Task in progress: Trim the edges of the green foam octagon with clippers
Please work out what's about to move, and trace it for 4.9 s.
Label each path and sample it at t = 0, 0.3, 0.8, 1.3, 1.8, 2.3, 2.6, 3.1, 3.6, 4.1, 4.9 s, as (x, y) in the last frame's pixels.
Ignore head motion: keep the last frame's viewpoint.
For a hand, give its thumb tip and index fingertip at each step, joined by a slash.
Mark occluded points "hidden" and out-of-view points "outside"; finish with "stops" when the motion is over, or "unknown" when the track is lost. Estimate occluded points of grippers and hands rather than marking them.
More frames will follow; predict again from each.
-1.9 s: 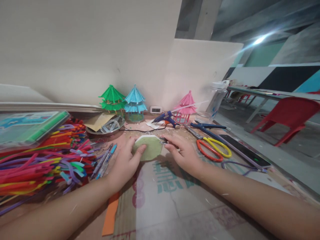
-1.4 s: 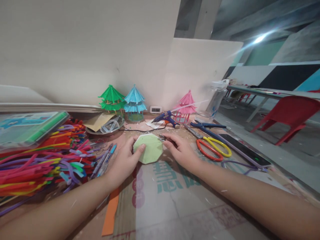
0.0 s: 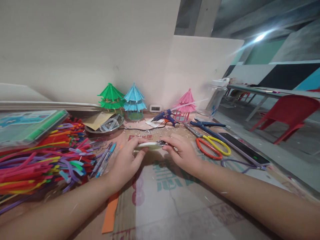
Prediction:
small metal clippers: (165, 144) (163, 145) (163, 145) (168, 139) (168, 141) (169, 142) (167, 143) (168, 140) (167, 136) (168, 139) (165, 144)
right hand: (163, 146)/(158, 142) (162, 148)/(158, 144) (162, 149)/(157, 145) (163, 142)/(160, 138) (161, 142)/(161, 143) (162, 141)/(160, 143) (161, 144)/(158, 145) (162, 140)/(159, 142) (165, 138)/(161, 137) (166, 139)/(160, 138) (162, 145)/(158, 144)

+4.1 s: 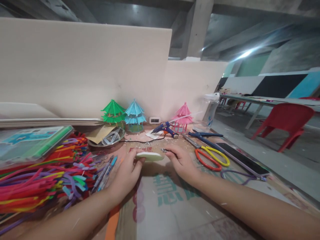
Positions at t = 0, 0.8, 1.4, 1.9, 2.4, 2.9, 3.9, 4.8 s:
left hand: (143, 157)/(145, 158) (142, 157)/(145, 156) (142, 157)/(145, 156) (143, 158)/(146, 157) (143, 156)/(145, 155) (150, 160)/(149, 157) (149, 161)/(149, 157) (144, 157)/(144, 154)
right hand: (166, 151)/(160, 151) (162, 157)/(159, 157) (164, 155)/(160, 154) (162, 158)/(159, 158) (165, 154)/(162, 152) (166, 158)/(161, 155) (164, 156)/(159, 153) (165, 154)/(159, 151)

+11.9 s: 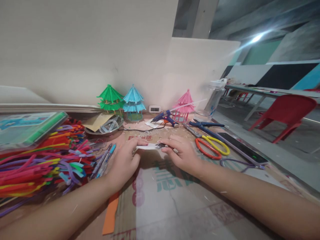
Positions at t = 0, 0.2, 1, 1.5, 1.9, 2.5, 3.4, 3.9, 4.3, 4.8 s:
small metal clippers: (162, 145) (162, 148) (160, 149) (161, 148) (161, 148) (167, 142) (165, 142) (165, 142) (167, 134) (167, 135)
left hand: (135, 154)/(146, 146) (136, 156)/(147, 147) (138, 155)/(149, 149) (139, 154)/(149, 149) (140, 153)/(149, 150) (147, 146)/(145, 143) (143, 147)/(145, 145) (143, 147)/(144, 147) (144, 142)/(141, 138) (143, 144)/(141, 143)
right hand: (163, 149)/(158, 145) (161, 150)/(157, 146) (160, 151)/(156, 147) (161, 151)/(157, 147) (161, 151)/(157, 147) (161, 144)/(160, 143) (163, 144)/(157, 141) (164, 143)/(157, 141) (166, 134)/(161, 135) (166, 136)/(160, 134)

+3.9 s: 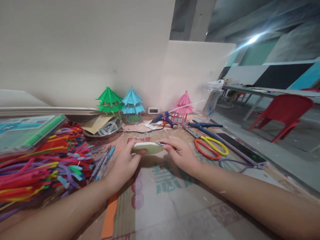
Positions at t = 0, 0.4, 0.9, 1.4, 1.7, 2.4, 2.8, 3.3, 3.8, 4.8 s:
green foam octagon: (147, 148) (145, 146) (146, 146) (146, 147) (147, 147) (147, 147) (143, 143) (177, 103) (190, 126) (187, 125)
small metal clippers: (164, 143) (166, 136) (166, 137) (163, 144) (163, 145) (162, 145) (162, 140) (171, 139) stops
left hand: (142, 149)/(143, 149) (143, 144)/(140, 140) (142, 146)/(140, 145) (140, 149)/(142, 146) (139, 150)/(142, 147) (140, 150)/(143, 148) (136, 139)/(137, 144) (166, 181)/(164, 161) (162, 156)/(162, 145) (212, 180)/(206, 167)
right hand: (162, 144)/(156, 143) (165, 136)/(160, 137) (165, 137)/(159, 135) (162, 147)/(156, 143) (162, 148)/(156, 144) (161, 148)/(155, 146) (164, 136)/(159, 132) (183, 98)/(177, 106) (193, 123)/(189, 130) (190, 123)/(187, 128)

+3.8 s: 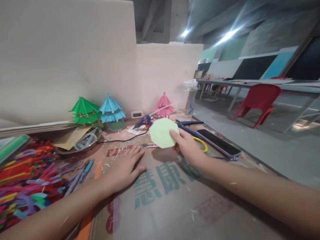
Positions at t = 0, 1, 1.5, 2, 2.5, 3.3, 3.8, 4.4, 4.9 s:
green foam octagon: (164, 133) (164, 130) (180, 130) (171, 151) (162, 167) (112, 151) stops
small metal clippers: (149, 145) (149, 145) (154, 145) (123, 132) (120, 136) stops
orange and yellow scissors: (195, 142) (195, 142) (195, 142) (195, 142) (184, 138) (200, 134) (207, 129) (227, 114) (235, 116)
left hand: (143, 165)/(145, 153) (187, 187)/(184, 172) (152, 146)/(155, 138) (127, 136)/(129, 137) (166, 186)/(173, 174) (182, 147)/(180, 143) (187, 154)/(181, 140) (215, 162)/(212, 148) outside
right hand: (167, 129)/(167, 135) (167, 128)/(166, 132) (183, 125)/(182, 131) (172, 143)/(170, 143) (184, 145)/(179, 131) (188, 135)/(185, 130) (194, 130)/(192, 124) (208, 120)/(204, 113) (213, 120)/(206, 114)

